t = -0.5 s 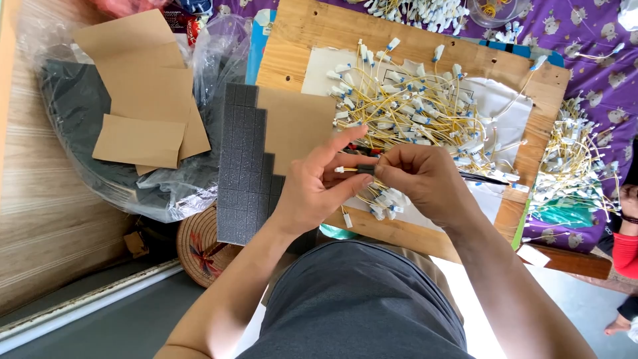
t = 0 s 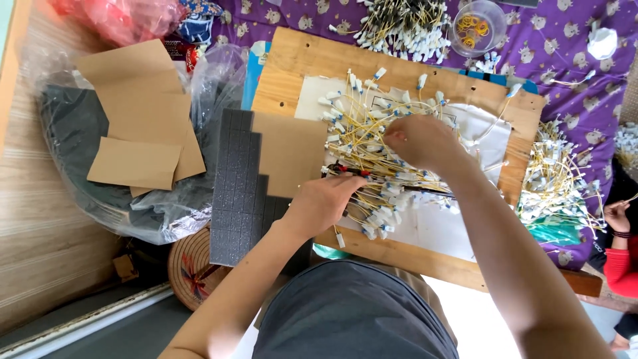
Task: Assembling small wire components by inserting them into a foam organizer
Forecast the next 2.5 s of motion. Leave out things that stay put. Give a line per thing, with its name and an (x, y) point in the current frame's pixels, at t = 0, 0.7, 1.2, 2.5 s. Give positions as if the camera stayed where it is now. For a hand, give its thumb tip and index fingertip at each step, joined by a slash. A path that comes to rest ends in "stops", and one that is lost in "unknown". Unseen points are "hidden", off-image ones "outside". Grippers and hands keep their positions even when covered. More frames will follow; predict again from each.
yellow wire with white connectors and black foam wrap: (357, 185) (331, 192) (331, 192) hidden
yellow wire with white connectors: hidden (388, 143) (406, 149) (357, 172)
small black foam piece: (246, 121) (246, 121) (242, 124) (345, 175)
left hand: (351, 190)/(362, 185) (249, 135)/(256, 115) (251, 134)/(236, 124) (349, 180)/(342, 184)
right hand: (390, 136)/(387, 136) (378, 143)/(390, 141) (409, 149)/(401, 142) (361, 177)/(360, 172)

